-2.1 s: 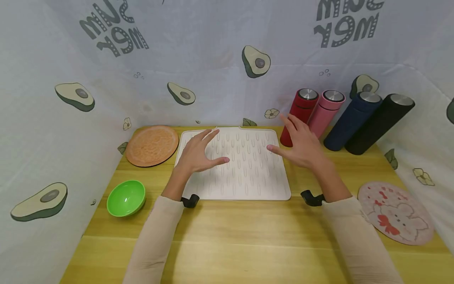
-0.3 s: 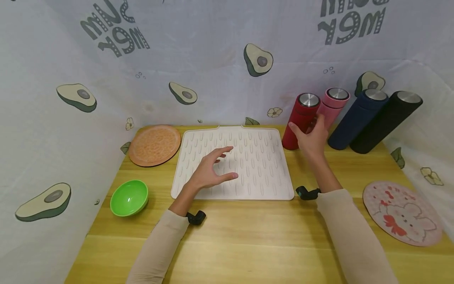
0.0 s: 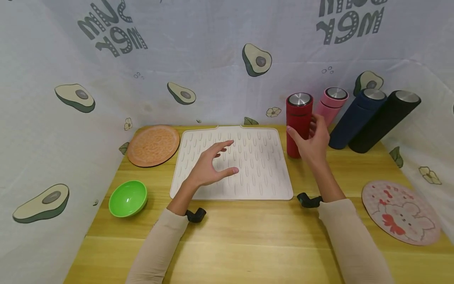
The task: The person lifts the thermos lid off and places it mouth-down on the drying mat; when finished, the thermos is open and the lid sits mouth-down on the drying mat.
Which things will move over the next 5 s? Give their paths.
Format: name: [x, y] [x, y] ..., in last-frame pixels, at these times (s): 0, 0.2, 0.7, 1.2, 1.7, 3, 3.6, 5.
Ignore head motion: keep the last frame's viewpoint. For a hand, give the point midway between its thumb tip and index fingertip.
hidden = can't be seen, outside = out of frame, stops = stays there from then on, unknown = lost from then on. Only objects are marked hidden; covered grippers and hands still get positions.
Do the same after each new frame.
red thermos body: [298, 132] [296, 136] [274, 153] [268, 164] [265, 165] [264, 165] [271, 158] [272, 160]
red thermos lid: [299, 103] [289, 107] [250, 133] [236, 157] [234, 159] [230, 157] [233, 151] [234, 153]
right hand: [308, 119] [303, 124] [274, 146] [261, 164] [260, 167] [259, 165] [263, 159] [265, 162]

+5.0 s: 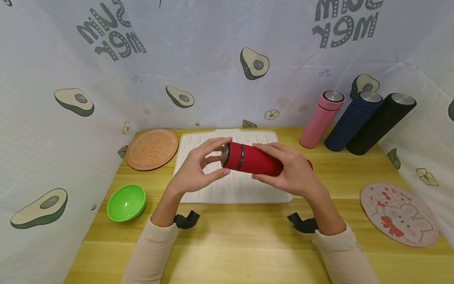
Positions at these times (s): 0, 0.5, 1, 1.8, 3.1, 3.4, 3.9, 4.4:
red thermos body: [270, 163] [266, 162] [267, 162] [287, 136] [295, 124] stops
red thermos lid: [232, 155] [228, 154] [229, 157] [210, 147] [187, 162] stops
left hand: [238, 156] [237, 154] [238, 156] [221, 145] [196, 161] [198, 162] [203, 157] [211, 152]
right hand: [263, 164] [260, 163] [261, 164] [294, 129] [310, 115] [311, 115] [326, 118] [339, 117]

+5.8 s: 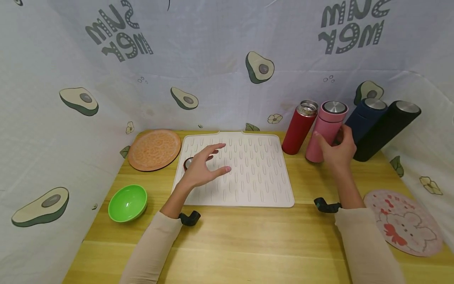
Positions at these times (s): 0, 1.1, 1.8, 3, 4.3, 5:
pink thermos body: [323, 139] [274, 158] [268, 169] [267, 169] [269, 168] [271, 168]
pink thermos lid: [333, 111] [251, 144] [237, 162] stops
left hand: [236, 157] [250, 155] [249, 162] [247, 165] [247, 162] [250, 167]
right hand: [338, 126] [276, 157] [265, 172] [265, 172] [267, 171] [269, 170]

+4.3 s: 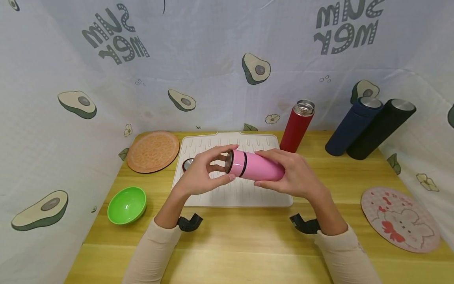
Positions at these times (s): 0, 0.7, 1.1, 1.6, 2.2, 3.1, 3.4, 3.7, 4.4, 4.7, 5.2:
pink thermos body: [266, 169] [269, 167] [269, 167] [268, 163] [304, 136] [322, 128] [318, 129] stops
pink thermos lid: [236, 163] [239, 161] [240, 161] [236, 158] [223, 154] [217, 165] stops
left hand: [244, 162] [247, 167] [247, 169] [244, 159] [232, 153] [228, 164] [227, 166] [226, 166] [227, 165] [228, 164] [234, 164]
right hand: [264, 171] [266, 170] [267, 171] [268, 168] [308, 136] [335, 116] [333, 116] [333, 117] [339, 120] [348, 120] [365, 124]

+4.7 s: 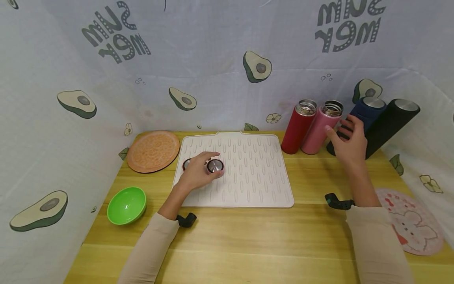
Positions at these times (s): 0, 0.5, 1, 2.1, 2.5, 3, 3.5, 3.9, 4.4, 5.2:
navy blue thermos body: [355, 122] [355, 122] [353, 126] [349, 133] [333, 141] [299, 149] [276, 157] [270, 163] [273, 167] [273, 159]
navy blue thermos lid: [371, 106] [371, 106] [370, 105] [364, 110] [334, 113] [281, 134] [249, 154] [239, 163] [240, 164] [237, 155]
left hand: [229, 164] [235, 163] [243, 163] [252, 161] [253, 158] [254, 157] [256, 159] [256, 165] [255, 168] [249, 152]
right hand: [350, 119] [367, 123] [372, 119] [363, 122] [342, 129] [302, 147] [274, 163] [266, 169] [268, 170] [264, 161]

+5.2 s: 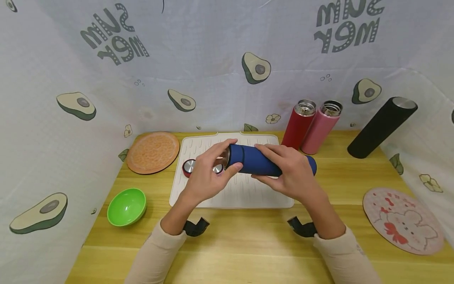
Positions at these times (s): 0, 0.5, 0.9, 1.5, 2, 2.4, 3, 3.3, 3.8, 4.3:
left hand: [248, 154] [251, 163] [249, 166] [243, 156] [247, 163] [246, 160] [245, 159] [247, 165] [246, 158] [249, 170]
right hand: [262, 162] [263, 166] [266, 169] [263, 166] [271, 165] [271, 166] stops

